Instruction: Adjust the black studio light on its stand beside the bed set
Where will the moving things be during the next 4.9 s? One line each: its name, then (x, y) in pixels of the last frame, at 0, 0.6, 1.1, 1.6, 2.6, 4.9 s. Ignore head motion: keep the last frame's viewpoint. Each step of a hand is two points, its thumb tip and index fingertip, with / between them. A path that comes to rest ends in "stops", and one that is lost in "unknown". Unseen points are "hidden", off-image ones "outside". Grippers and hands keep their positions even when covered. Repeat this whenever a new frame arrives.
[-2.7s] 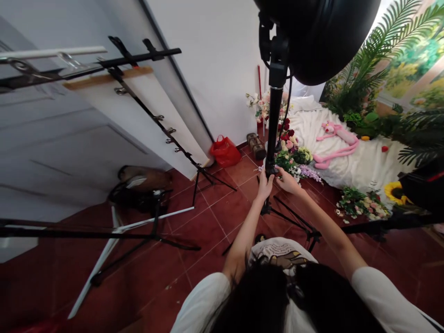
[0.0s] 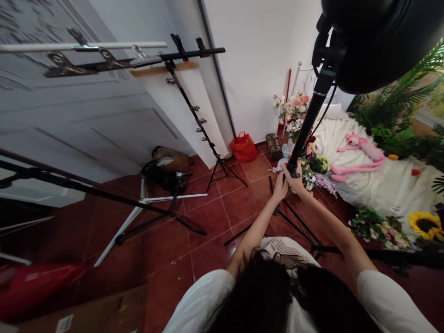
right hand: (281, 164)/(285, 156) (288, 139)/(288, 142) (298, 177)/(298, 167) (289, 190)/(291, 175) (293, 173)/(289, 172) (294, 165)/(289, 172)

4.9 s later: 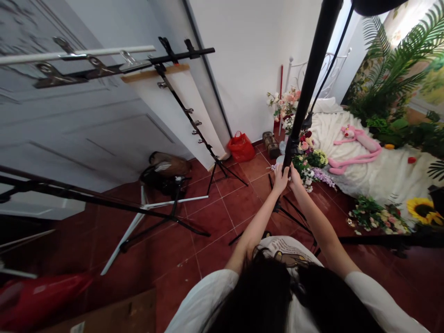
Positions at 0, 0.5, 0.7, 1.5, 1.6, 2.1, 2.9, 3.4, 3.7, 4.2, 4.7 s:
black studio light with dome reflector on stand: (300, 113) (301, 112) (310, 133) stops
left hand: (288, 165)/(288, 167) (283, 183)/(279, 179) (302, 194)/(300, 193) unknown
right hand: (291, 159)/(287, 167) (303, 185)/(300, 187) (327, 210)/(325, 210) (390, 270)/(393, 269) (387, 260)/(389, 259) (398, 249)/(387, 260) (405, 225)/(433, 235) (428, 218)/(441, 228) outside (435, 243)/outside (398, 247)/(387, 259)

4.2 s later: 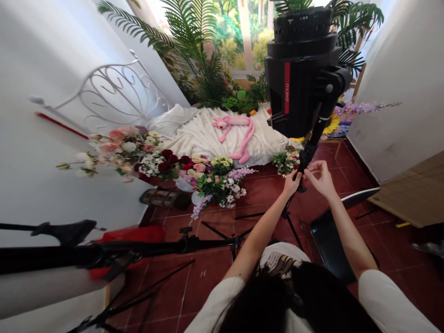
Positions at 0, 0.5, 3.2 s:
black studio light with red stripe on stand: (303, 83) (303, 85) (296, 185)
left hand: (301, 172)/(303, 178) (301, 172)/(302, 179) (172, 250)/(181, 241)
right hand: (304, 172)/(312, 167) (300, 187)/(304, 196) (275, 195)/(278, 205)

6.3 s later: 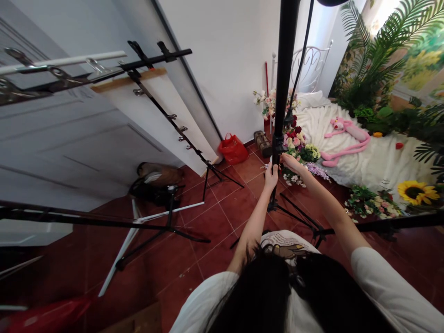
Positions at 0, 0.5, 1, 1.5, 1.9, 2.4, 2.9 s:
left hand: (276, 164)/(279, 167) (275, 164)/(279, 166) (281, 169)/(277, 165) (281, 171)/(276, 166) unknown
right hand: (275, 154)/(278, 160) (262, 142)/(266, 127) (265, 138)/(269, 139) (263, 155)/(269, 157) (264, 159)/(266, 157) (281, 175)/(278, 171) (281, 171)/(276, 164)

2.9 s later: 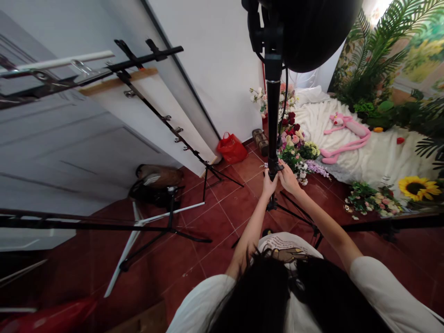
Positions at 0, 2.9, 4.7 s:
black studio light with dome reflector on stand: (273, 106) (278, 104) (261, 136)

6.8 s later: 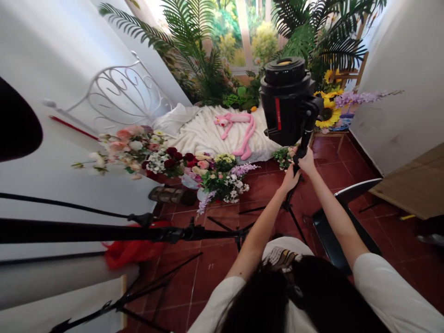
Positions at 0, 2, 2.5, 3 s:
black studio light with red stripe on stand: (287, 104) (286, 114) (283, 113) (283, 112)
left hand: (301, 169)/(299, 162) (299, 168)/(300, 165) (299, 167)/(299, 165) (294, 176)/(293, 171)
right hand: (287, 157)/(296, 153) (299, 180)/(308, 178) (300, 177)/(309, 176) (301, 175)/(310, 177)

